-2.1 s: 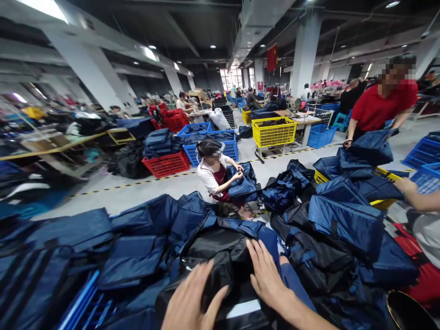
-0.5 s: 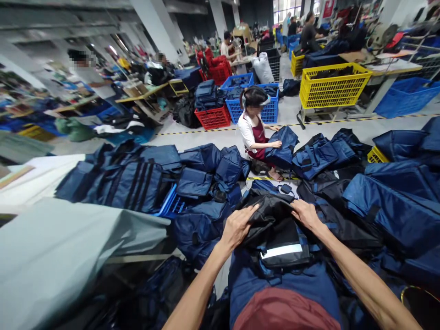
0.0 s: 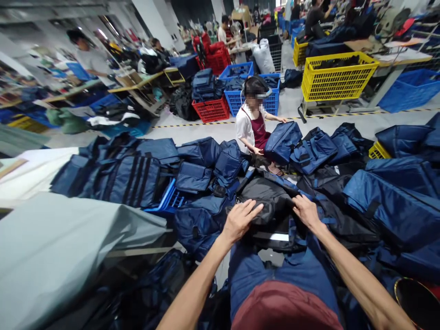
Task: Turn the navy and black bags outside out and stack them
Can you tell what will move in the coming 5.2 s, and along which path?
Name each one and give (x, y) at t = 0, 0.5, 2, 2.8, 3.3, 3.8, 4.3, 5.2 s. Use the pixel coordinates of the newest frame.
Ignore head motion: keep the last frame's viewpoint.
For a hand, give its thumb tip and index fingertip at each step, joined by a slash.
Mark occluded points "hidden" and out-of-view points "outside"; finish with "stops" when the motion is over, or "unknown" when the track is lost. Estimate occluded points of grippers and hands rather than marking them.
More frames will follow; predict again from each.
navy and black bag: (269, 215) (272, 217) (271, 219) (272, 209) (268, 208) (269, 229) (274, 232) (275, 217)
left hand: (247, 216)/(261, 207) (245, 178)/(245, 183) (232, 211)/(234, 221) (248, 217)/(255, 200) (249, 213)/(249, 199) (246, 206)/(247, 191) (254, 214)/(253, 203) (227, 223)/(236, 214)
right hand: (293, 205)/(293, 207) (279, 192)/(290, 197) (273, 201)/(277, 195) (281, 219)/(285, 219) (285, 202)/(291, 201) (298, 193)/(300, 194) (297, 199)/(297, 201) (273, 266)/(273, 261)

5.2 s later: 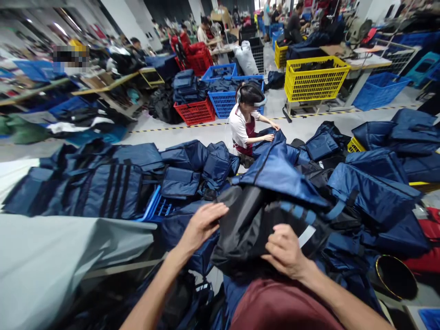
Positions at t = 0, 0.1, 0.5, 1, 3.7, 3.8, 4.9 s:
navy and black bag: (265, 211) (266, 217) (271, 214) (263, 218) (272, 220) (272, 218) (267, 218)
left hand: (218, 222)/(228, 212) (222, 230)/(234, 223) (257, 228)/(246, 208) (250, 225)/(248, 208) (243, 198)/(243, 198) (237, 196)/(238, 191) (233, 214)/(230, 209)
right hand: (265, 256)/(265, 251) (261, 260)/(265, 262) (262, 257)/(258, 255) (276, 203)/(262, 191) (300, 200)/(294, 202) (300, 206)/(294, 206) unknown

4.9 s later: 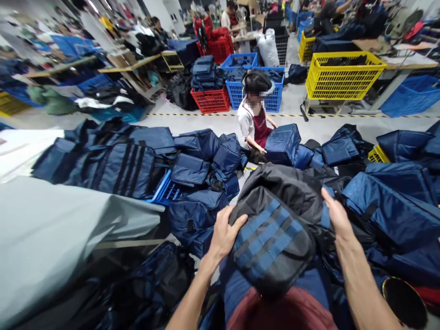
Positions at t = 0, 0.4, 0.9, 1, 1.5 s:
navy and black bag: (278, 225) (278, 211) (275, 219) (276, 213) (285, 216)
left hand: (243, 214)/(240, 207) (260, 206)/(255, 200) (253, 214)/(256, 206) (261, 215)/(258, 200) (270, 211)/(264, 197)

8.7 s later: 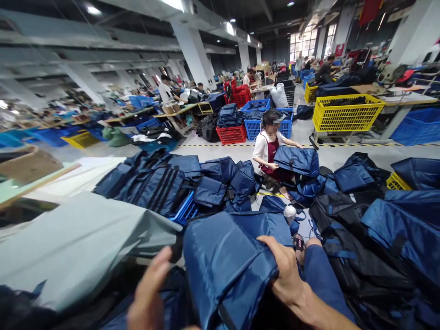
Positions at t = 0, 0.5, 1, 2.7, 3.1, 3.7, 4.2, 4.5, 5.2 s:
navy and black bag: (234, 266) (234, 271) (284, 261) (286, 232) (296, 230) (287, 226) (290, 220) (287, 220) (282, 215)
right hand: (262, 261)/(256, 241) (245, 286)/(234, 263) (303, 311)/(289, 277) unknown

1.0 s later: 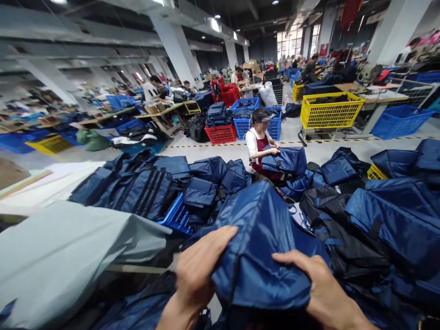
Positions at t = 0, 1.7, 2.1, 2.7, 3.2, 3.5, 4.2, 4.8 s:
navy and black bag: (265, 247) (275, 226) (282, 222) (274, 219) (278, 214) (275, 214) (269, 208) (274, 234)
left hand: (230, 247)/(249, 227) (266, 194)/(268, 187) (280, 222)/(288, 202) (305, 239)/(311, 232) (259, 221)/(253, 199) (254, 214)/(258, 195) (249, 214)/(256, 205) (264, 216)/(263, 201)

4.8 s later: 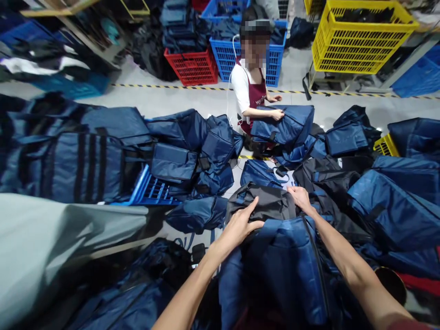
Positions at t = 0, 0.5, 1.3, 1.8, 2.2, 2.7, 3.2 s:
navy and black bag: (272, 238) (272, 214) (275, 218) (280, 228) (272, 228) stops
left hand: (261, 222)/(259, 198) (263, 229)/(267, 221) (246, 234)/(254, 226) (248, 244)/(256, 237) (232, 266)/(241, 259) (244, 263)/(250, 259) (248, 261)/(259, 249)
right hand: (287, 185)/(294, 196) (299, 175)/(303, 187) (308, 179)/(307, 189) (321, 181)/(318, 189) (279, 185)/(288, 197) (295, 199)/(294, 198) (301, 239)/(296, 224)

